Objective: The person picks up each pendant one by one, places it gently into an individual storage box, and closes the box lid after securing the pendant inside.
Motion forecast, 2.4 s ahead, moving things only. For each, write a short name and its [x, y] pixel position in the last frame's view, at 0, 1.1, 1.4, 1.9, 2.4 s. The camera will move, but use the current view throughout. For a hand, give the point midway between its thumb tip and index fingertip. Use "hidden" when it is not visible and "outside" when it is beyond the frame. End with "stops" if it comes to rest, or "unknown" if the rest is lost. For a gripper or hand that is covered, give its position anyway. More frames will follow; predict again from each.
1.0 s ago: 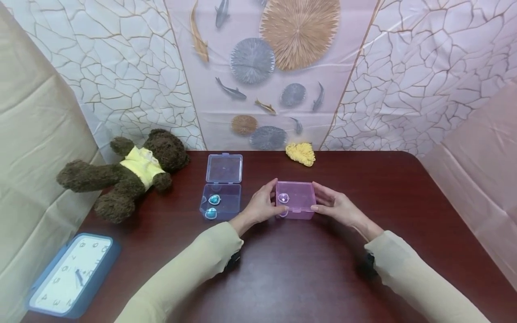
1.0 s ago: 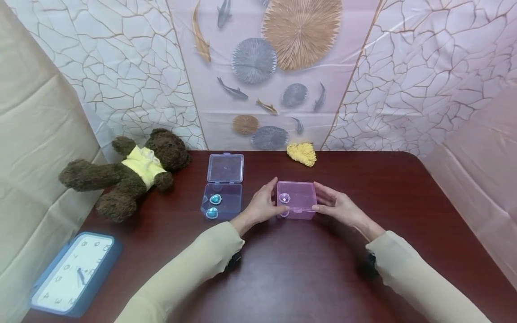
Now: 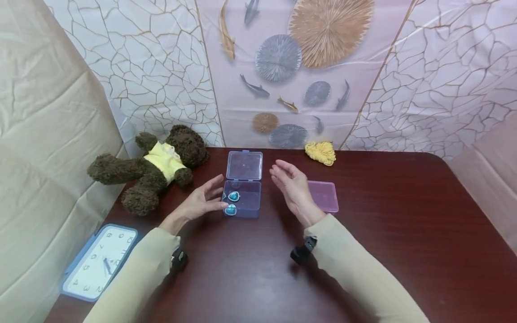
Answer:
right hand: [281, 166] [265, 160] [263, 163] [264, 190] [263, 192]

